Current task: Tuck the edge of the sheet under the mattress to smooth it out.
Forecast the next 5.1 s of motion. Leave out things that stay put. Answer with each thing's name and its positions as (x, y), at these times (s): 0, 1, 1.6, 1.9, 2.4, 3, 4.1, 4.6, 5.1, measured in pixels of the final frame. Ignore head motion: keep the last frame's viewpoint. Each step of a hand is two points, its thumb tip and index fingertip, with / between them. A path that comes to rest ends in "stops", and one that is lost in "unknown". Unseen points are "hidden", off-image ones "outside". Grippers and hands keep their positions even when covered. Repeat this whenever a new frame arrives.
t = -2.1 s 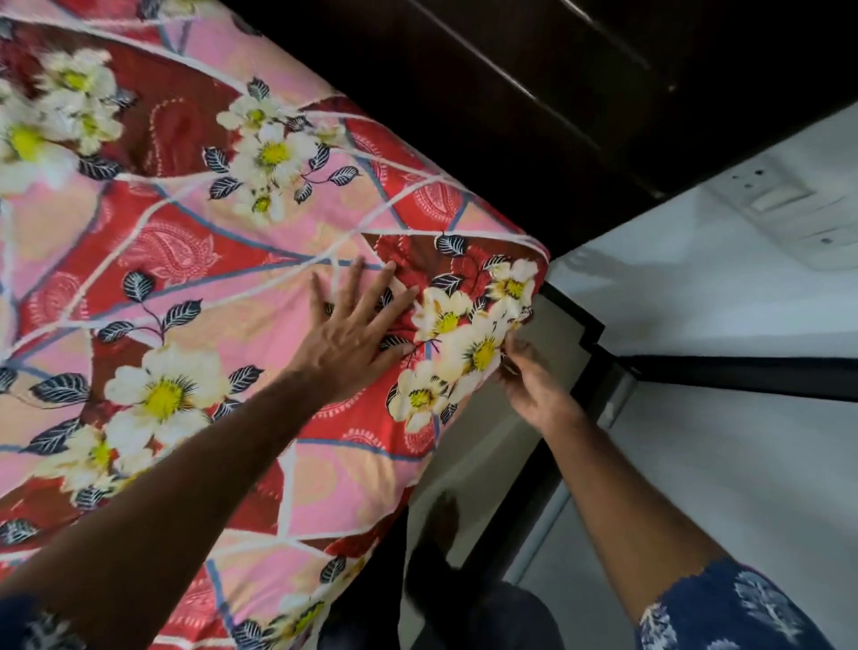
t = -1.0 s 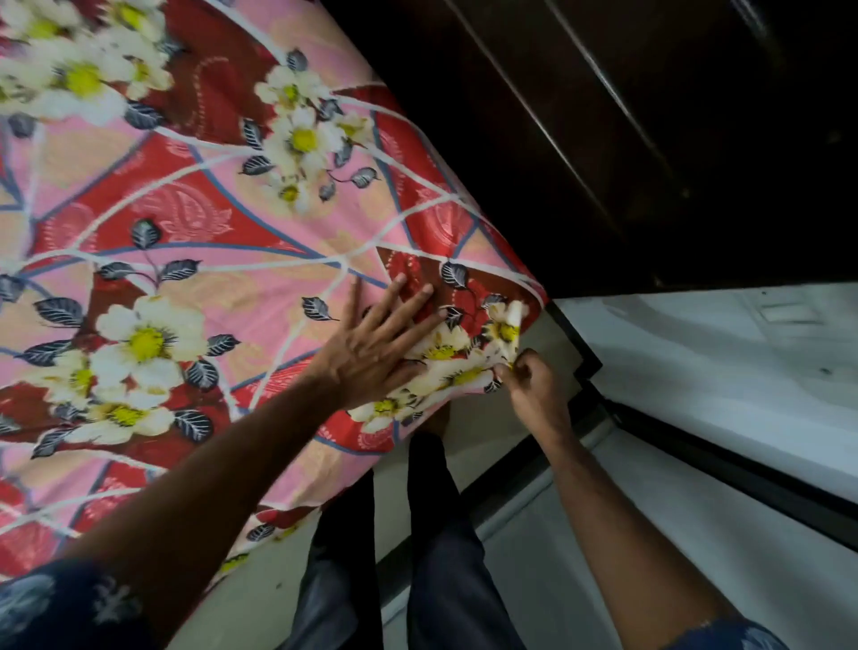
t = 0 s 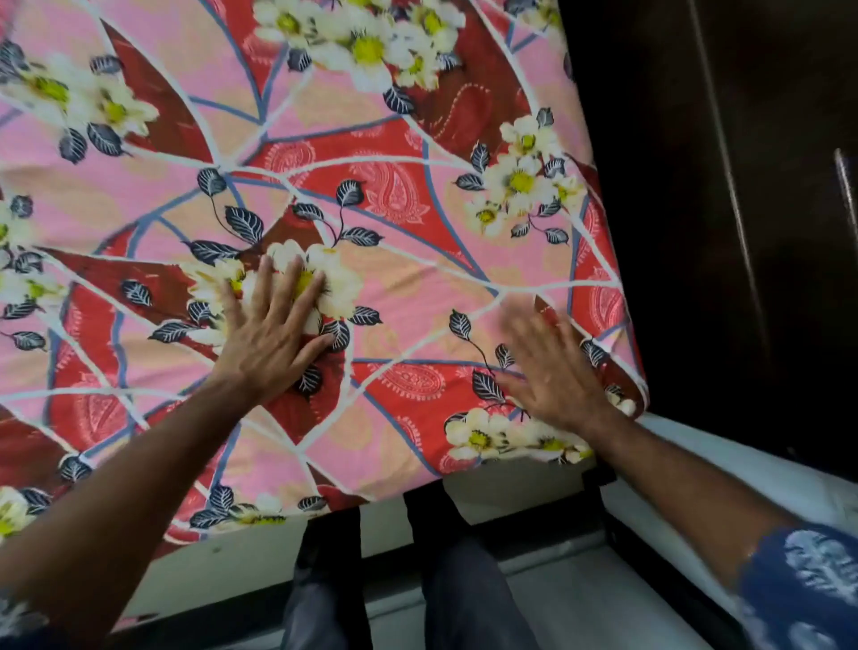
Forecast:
pink and red floral bedsheet: (295, 241) (133, 340) (19, 364) outside (7, 411) (45, 387) outside outside outside
left hand: (330, 337)/(317, 280) (37, 431)/(9, 383) outside outside outside outside outside outside outside
right hand: (496, 373)/(505, 314) (198, 478)/(154, 438) outside (163, 617)/(109, 622) (137, 558)/(138, 558) (256, 524)/(238, 523) outside outside outside

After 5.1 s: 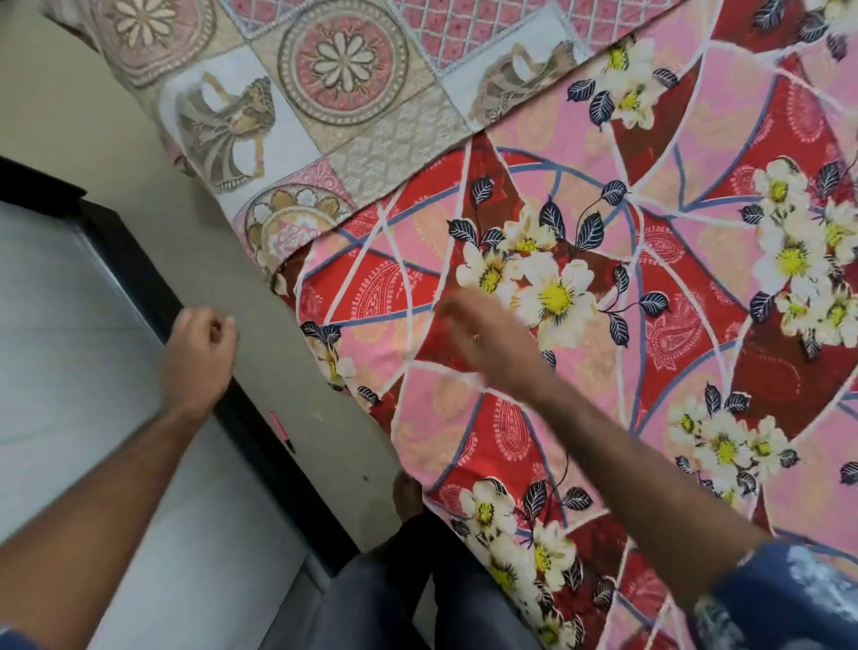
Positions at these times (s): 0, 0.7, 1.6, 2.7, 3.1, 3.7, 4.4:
pink and red floral bedsheet: (630, 335) (661, 332) (534, 278) outside stops
left hand: (231, 322)/(226, 339) (480, 224)/(498, 200) (252, 350)/(259, 343) outside outside outside (194, 176)/(261, 208)
right hand: (449, 320)/(437, 309) (323, 475)/(305, 450) (309, 274)/(331, 247) outside outside outside (246, 303)/(258, 309)

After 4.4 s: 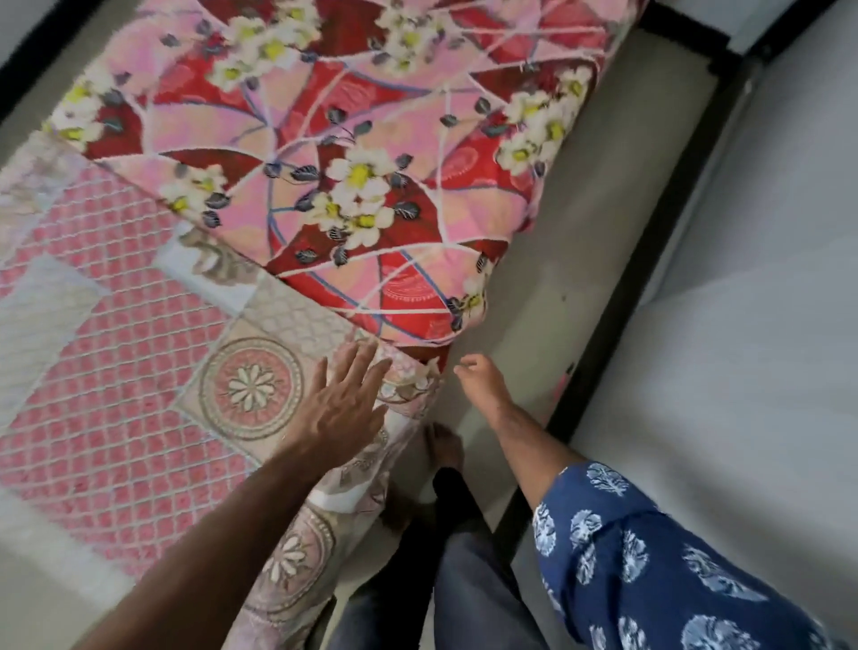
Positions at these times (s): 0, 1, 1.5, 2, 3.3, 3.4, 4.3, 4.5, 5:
pink and red floral bedsheet: (362, 134) (362, 134) (378, 221) (355, 204) (405, 62) stops
left hand: (382, 408)/(384, 356) (407, 387)/(407, 341) (406, 388)/(412, 345) (405, 382)/(403, 355) (161, 448)/(143, 390) (74, 504)/(54, 439) outside outside outside
right hand: (457, 372)/(459, 368) (456, 358)/(450, 365) (453, 364)/(458, 372) (437, 377)/(428, 372) (245, 389)/(237, 326) (164, 433)/(152, 361) outside outside outside

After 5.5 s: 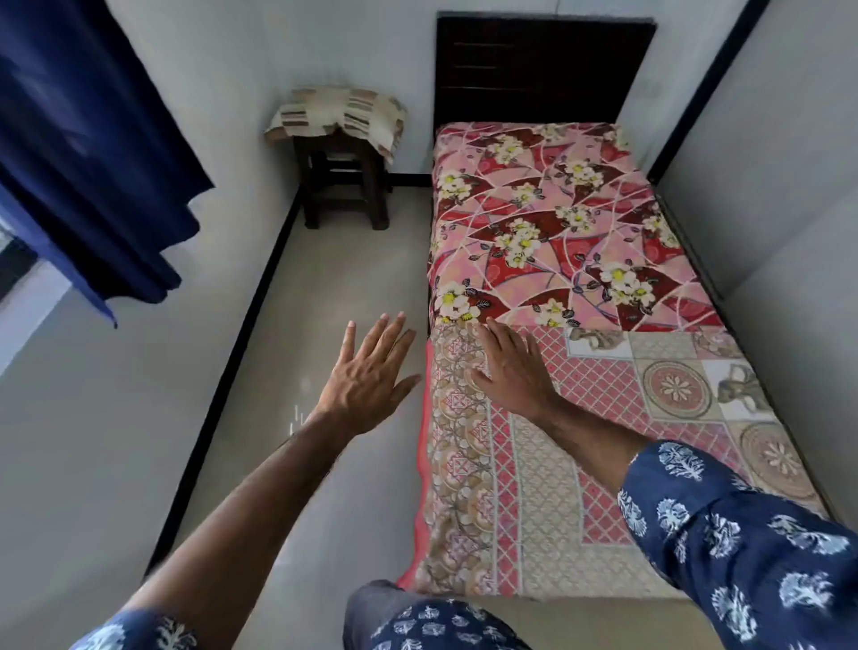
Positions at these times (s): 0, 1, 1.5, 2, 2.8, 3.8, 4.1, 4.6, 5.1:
pink and red floral bedsheet: (556, 228) (556, 228) (556, 228) (556, 228) (533, 173) (512, 158) (510, 152) (514, 152) (517, 156)
left hand: (422, 374)/(410, 329) (406, 152)/(415, 141) (443, 111)/(456, 110) (483, 129)/(491, 135) (479, 127)/(481, 127) (465, 121)/(462, 125) (465, 119)/(460, 123) (477, 118)/(480, 116) (490, 124)/(489, 119)
right hand: (471, 370)/(483, 324) (446, 189)/(468, 175) (459, 150)/(482, 147) (500, 168)/(518, 171) (510, 136)/(526, 137) (504, 122)/(506, 120) (505, 119)/(503, 120) (516, 118)/(515, 118) (518, 119)/(519, 118)

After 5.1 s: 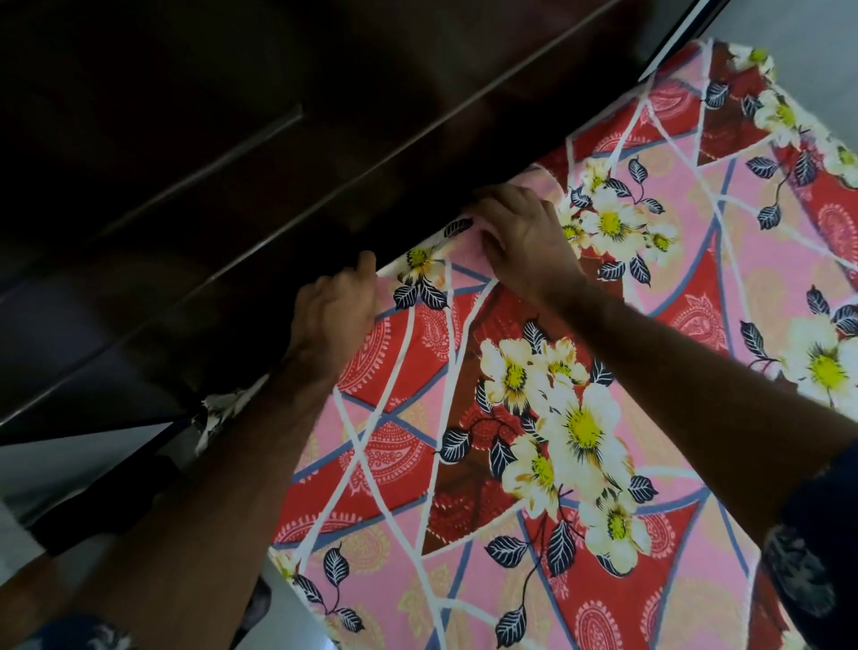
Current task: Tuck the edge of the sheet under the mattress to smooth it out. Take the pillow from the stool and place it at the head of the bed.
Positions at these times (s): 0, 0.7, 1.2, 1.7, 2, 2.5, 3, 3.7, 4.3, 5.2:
pink and red floral bedsheet: (576, 389) (595, 419) (637, 499) (712, 600) outside outside (385, 554) stops
cream and brown patchwork pillow: (24, 576) (24, 576) (24, 576) (24, 576) (24, 576) (24, 576) (24, 576) outside (14, 635) (405, 483)
left hand: (383, 294)/(361, 273) (378, 436)/(385, 376) (451, 567)/(471, 502) outside/(604, 601) outside outside outside outside outside unknown
right hand: (490, 236)/(474, 210) (533, 315)/(571, 269) outside outside outside outside outside outside outside unknown

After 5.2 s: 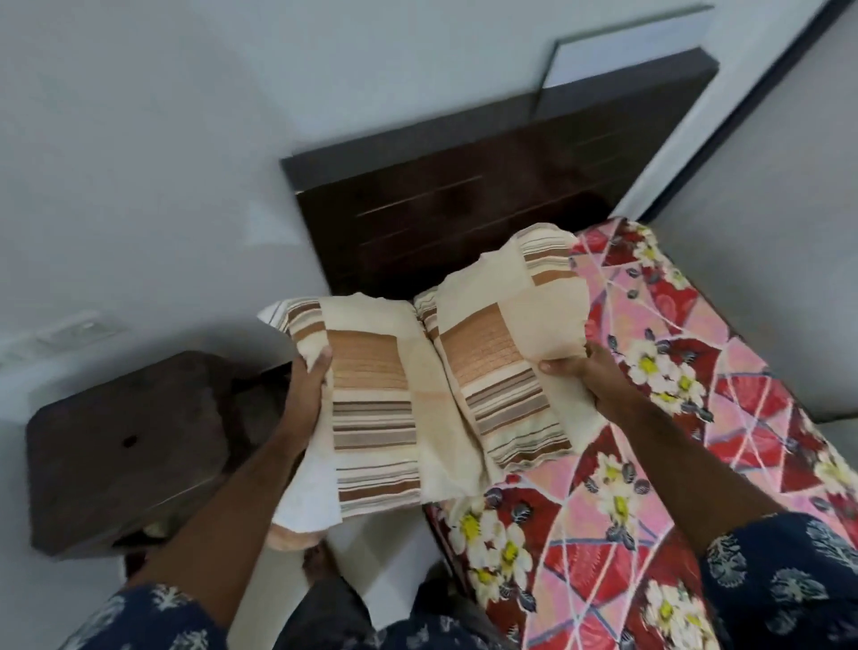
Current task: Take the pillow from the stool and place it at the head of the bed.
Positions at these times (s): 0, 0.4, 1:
cream and brown patchwork pillow: (436, 382) (553, 317) (539, 305)
left hand: (343, 345)/(338, 341) (508, 317)/(495, 307) (512, 332)/(510, 299)
right hand: (541, 375)/(545, 350) (680, 309)/(693, 279) (567, 343)/(579, 302)

